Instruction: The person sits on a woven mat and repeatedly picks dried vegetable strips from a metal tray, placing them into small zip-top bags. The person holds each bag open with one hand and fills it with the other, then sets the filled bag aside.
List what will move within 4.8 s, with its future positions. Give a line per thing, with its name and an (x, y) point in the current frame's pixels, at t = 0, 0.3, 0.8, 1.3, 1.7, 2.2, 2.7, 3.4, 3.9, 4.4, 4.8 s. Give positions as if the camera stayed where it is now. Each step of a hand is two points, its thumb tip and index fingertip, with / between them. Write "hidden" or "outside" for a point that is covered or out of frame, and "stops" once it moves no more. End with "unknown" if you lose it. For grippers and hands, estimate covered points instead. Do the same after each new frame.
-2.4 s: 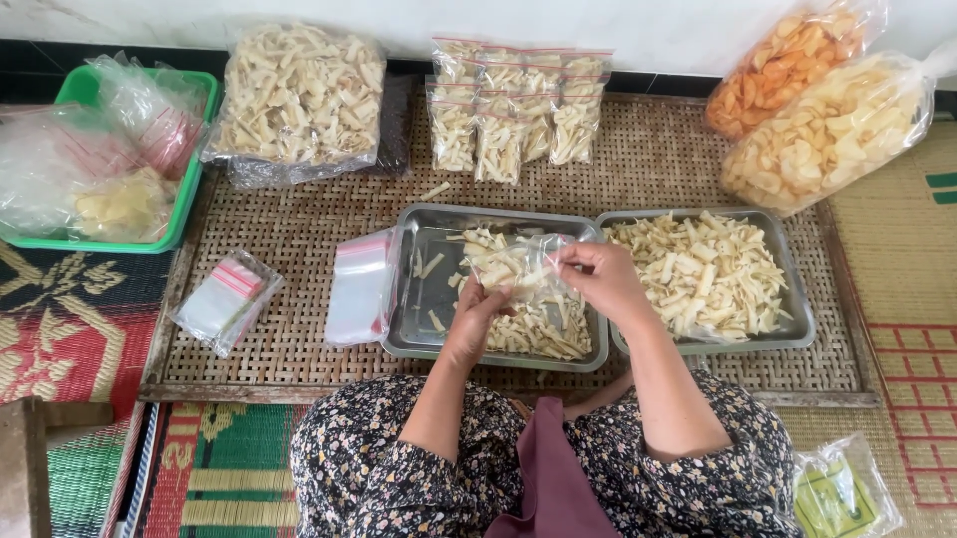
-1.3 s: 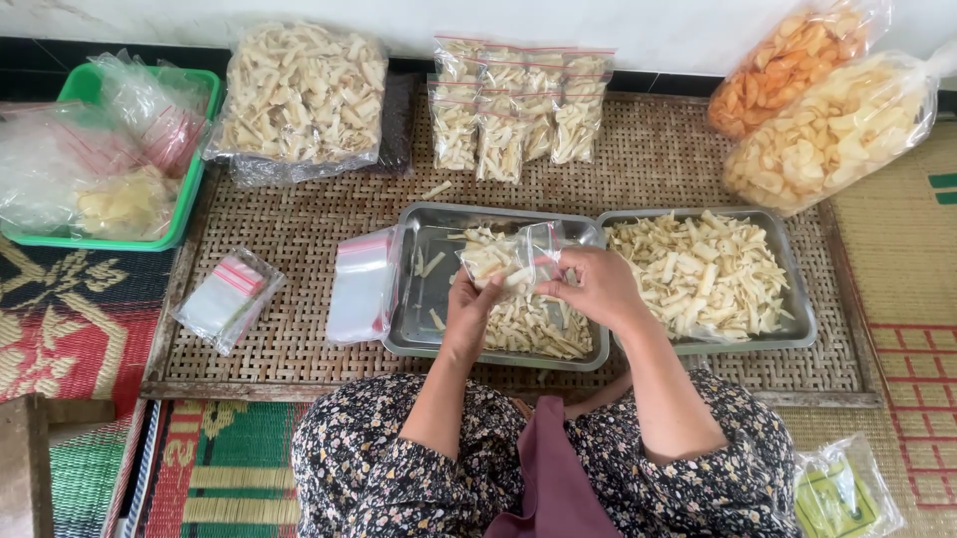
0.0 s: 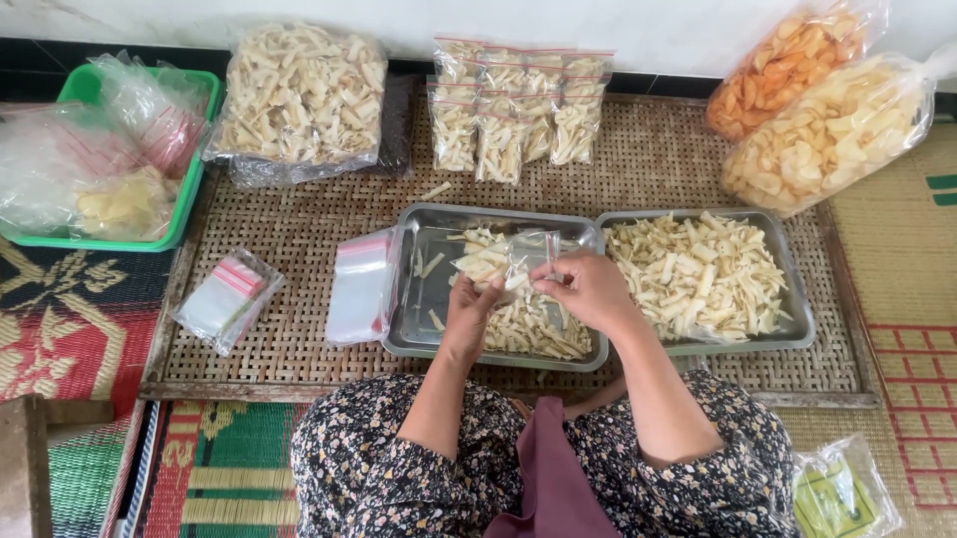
small clear zip-top bag with red seal: (508, 262) (508, 262) (495, 252) (489, 248) (489, 248) (492, 251) (508, 261) (493, 253) (491, 252) (493, 253) (509, 266)
dried vegetable strip: hidden hidden hidden hidden (567, 276) (550, 245) hidden hidden hidden hidden hidden
left hand: (502, 279)/(495, 264) (499, 283)/(491, 268) (482, 273)/(467, 265) (475, 276)/(465, 259) (471, 274)/(466, 264) (476, 273)/(469, 264) (502, 278)/(494, 262) (475, 279)/(467, 265) (475, 276)/(467, 263) (481, 272)/(472, 260) (504, 285)/(495, 269)
right hand: (533, 286)/(533, 282) (535, 281)/(538, 278) (558, 306)/(563, 307) (548, 324)/(555, 323) (551, 283)/(547, 280) (572, 244)/(577, 236) (537, 278)/(538, 269) (528, 343)/(522, 309) (546, 308)/(540, 310) (572, 254)/(570, 246) (537, 284)/(538, 275)

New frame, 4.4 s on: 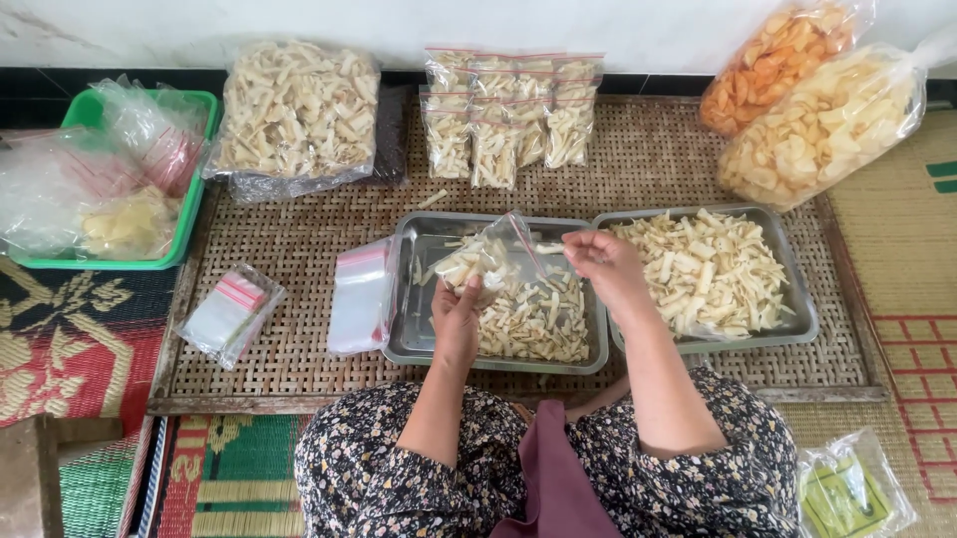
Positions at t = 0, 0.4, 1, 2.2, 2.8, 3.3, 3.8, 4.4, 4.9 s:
small clear zip-top bag with red seal: (487, 257) (504, 269) (492, 260) (496, 260) (500, 264) (506, 267) (500, 270) (486, 252) (485, 252)
left hand: (476, 276)/(468, 264) (499, 288)/(490, 273) (475, 288)/(465, 274) (478, 281)/(477, 275) (488, 280)/(486, 272) (494, 283)/(493, 276) (492, 280)/(490, 273) (460, 278)/(463, 278) (458, 277)/(461, 273)
right hand: (566, 255)/(563, 247) (531, 286)/(532, 277) (526, 344)/(521, 318) (541, 259)/(543, 251) (543, 276)/(537, 272) (553, 263)/(549, 261) (539, 278)/(533, 253) (519, 346)/(518, 326) (530, 308)/(529, 306)

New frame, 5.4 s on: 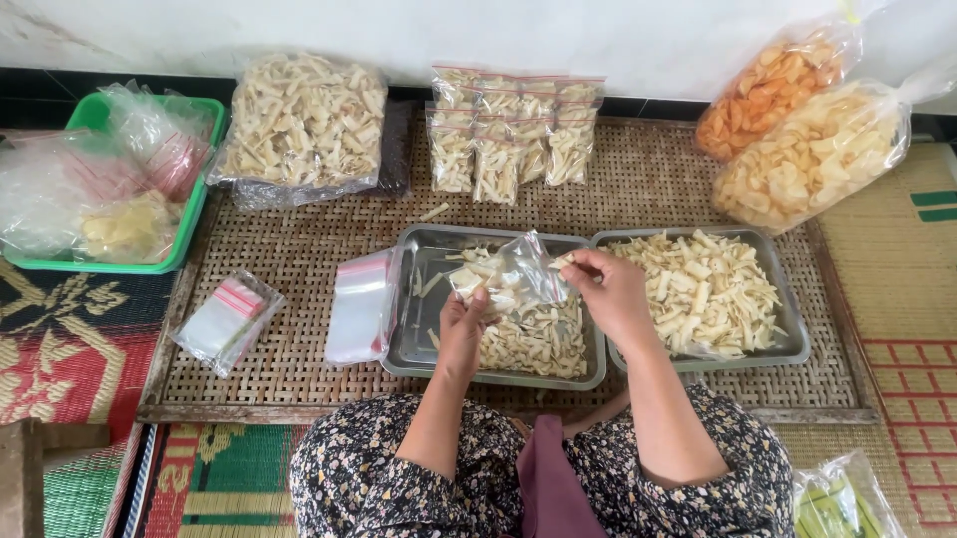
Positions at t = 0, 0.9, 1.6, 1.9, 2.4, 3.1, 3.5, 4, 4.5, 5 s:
small clear zip-top bag with red seal: (507, 275) (511, 279) (506, 285) (491, 273) (485, 269) (510, 282) (513, 284) (518, 287) (488, 272) (498, 269)
left hand: (480, 293)/(480, 290) (487, 297)/(488, 295) (487, 300)/(490, 293) (467, 295)/(473, 297) (460, 294)/(465, 294) (490, 294)/(493, 290) (492, 296)/(491, 287) (506, 295)/(507, 292) (461, 295)/(464, 289) (470, 290)/(472, 283)
right hand: (565, 271)/(567, 262) (559, 286)/(550, 272) (551, 289)/(542, 281) (548, 303)/(544, 295) (519, 345)/(521, 344) (576, 282)/(569, 271) (568, 288)/(563, 278) (566, 291)/(547, 288) (545, 337)/(534, 312) (542, 338)/(538, 323)

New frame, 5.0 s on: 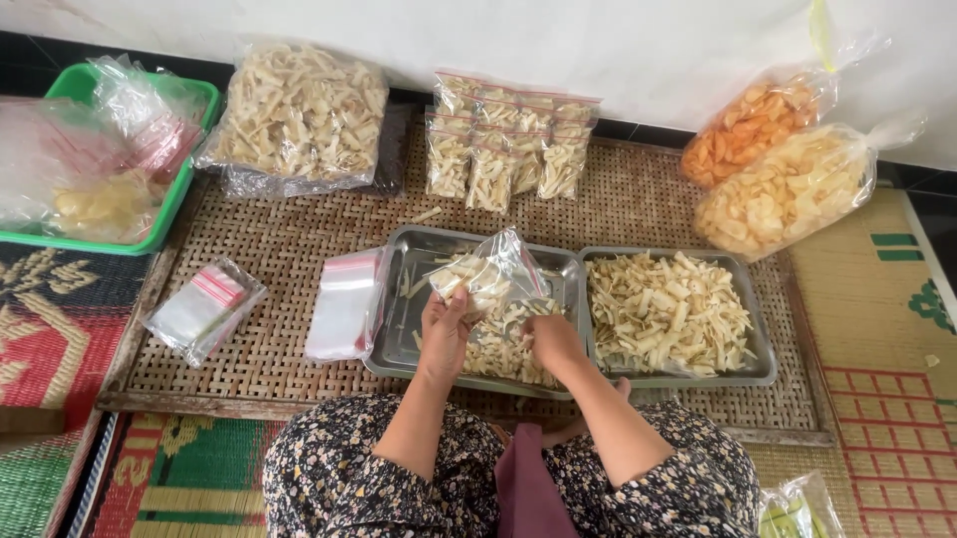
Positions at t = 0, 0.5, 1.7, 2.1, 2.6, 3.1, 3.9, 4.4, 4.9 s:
small clear zip-top bag with red seal: (489, 275) (490, 276) (505, 286) (499, 285) (502, 288) (500, 290) (495, 282) (480, 279) (470, 271)
pinch of dried vegetable strips: hidden (568, 282) (554, 278) (549, 285) (540, 283) hidden hidden hidden hidden
left hand: (460, 294)/(462, 287) (462, 296)/(464, 292) (477, 295)/(480, 299) (471, 294)/(476, 300) (478, 301)/(481, 299) (478, 298)/(479, 295) (470, 299)/(478, 298) (450, 291)/(456, 294) (431, 286)/(442, 279)
right hand: (527, 346)/(524, 331) (569, 274)/(567, 266) (568, 281)/(557, 265) (564, 282)/(560, 269) (557, 288)/(537, 272) (542, 292)/(532, 289) (529, 290)/(534, 277) (546, 326)/(551, 323) (487, 354)/(485, 320)

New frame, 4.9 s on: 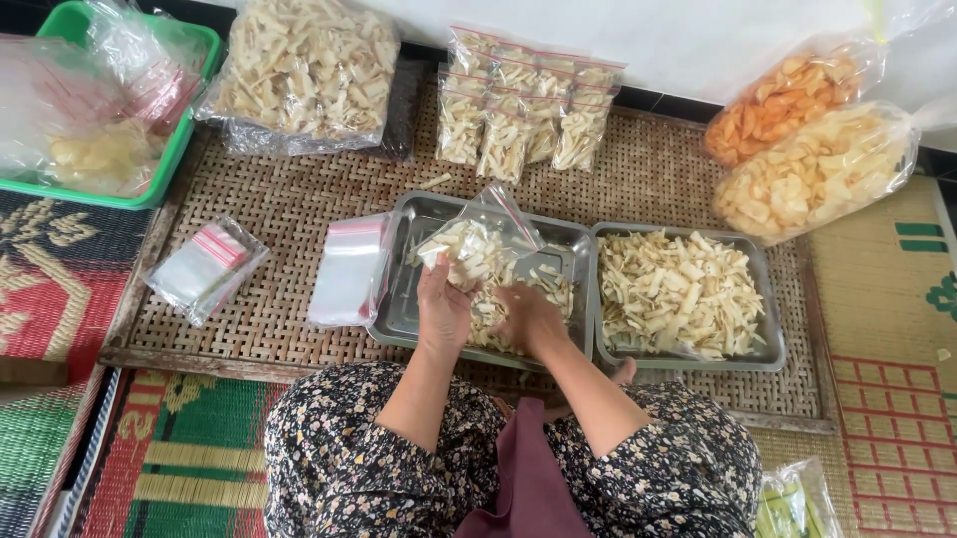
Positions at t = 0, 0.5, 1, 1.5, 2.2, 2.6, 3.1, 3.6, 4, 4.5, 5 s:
small clear zip-top bag with red seal: (480, 242) (486, 247) (488, 248) (489, 243) (505, 253) (502, 257) (523, 278) stops
dried vegetable strip: hidden hidden hidden (549, 297) (583, 236) (566, 258) (544, 269) hidden hidden hidden hidden
left hand: (439, 256)/(450, 250) (449, 258)/(457, 243) (448, 261)/(454, 252) (455, 263)/(460, 258) (464, 265)/(472, 272) (466, 264)/(471, 269) (506, 277)/(506, 274) (521, 282)/(512, 271) (513, 280)/(503, 270) (518, 284)/(512, 268) (508, 281)/(505, 275)
right hand: (492, 328)/(493, 294) (459, 334)/(490, 293) (510, 315)/(508, 296) (536, 308)/(526, 301) (595, 245)/(595, 234) (569, 262)/(567, 251) (569, 279)/(552, 267) (575, 275)/(560, 260) (562, 266)/(561, 272) (555, 276)/(560, 265) (545, 276)/(555, 270)

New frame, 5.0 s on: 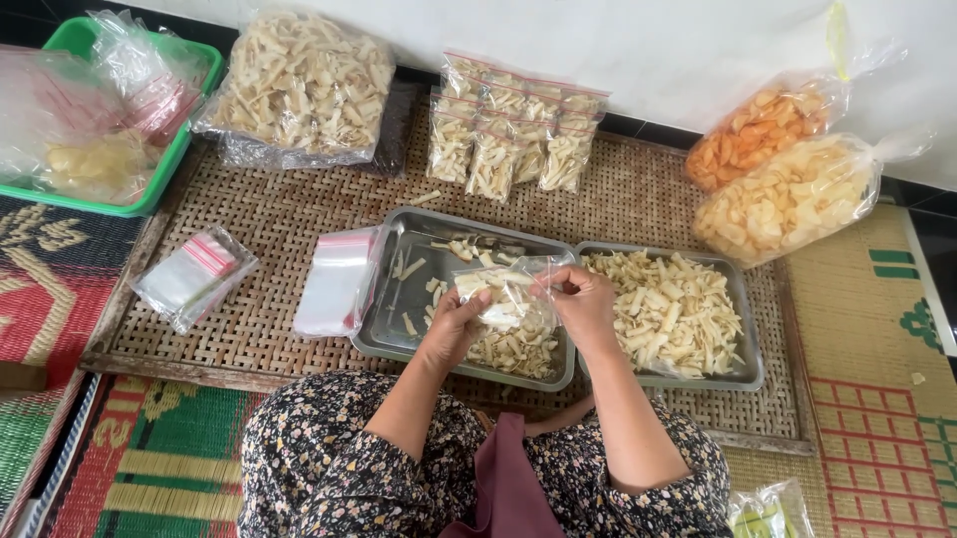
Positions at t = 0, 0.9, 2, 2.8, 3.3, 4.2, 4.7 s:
small clear zip-top bag with red seal: (507, 296) (506, 299) (486, 271) (490, 276) (489, 281) (496, 287) (503, 293)
pinch of dried vegetable strips: hidden hidden hidden (561, 258) (549, 263) (541, 275) (543, 273)
left hand: (488, 293)/(486, 288) (500, 297)/(494, 288) (456, 279)/(459, 282) (462, 282)/(462, 287) (463, 285)/(465, 289) (476, 288)/(478, 284) (474, 286)/(477, 289)
right hand: (523, 289)/(533, 283) (533, 302)/(524, 285) (514, 318)/(511, 320) (566, 262)/(567, 259) (560, 271)/(556, 267) (545, 292)/(535, 271) (552, 289)/(543, 275)

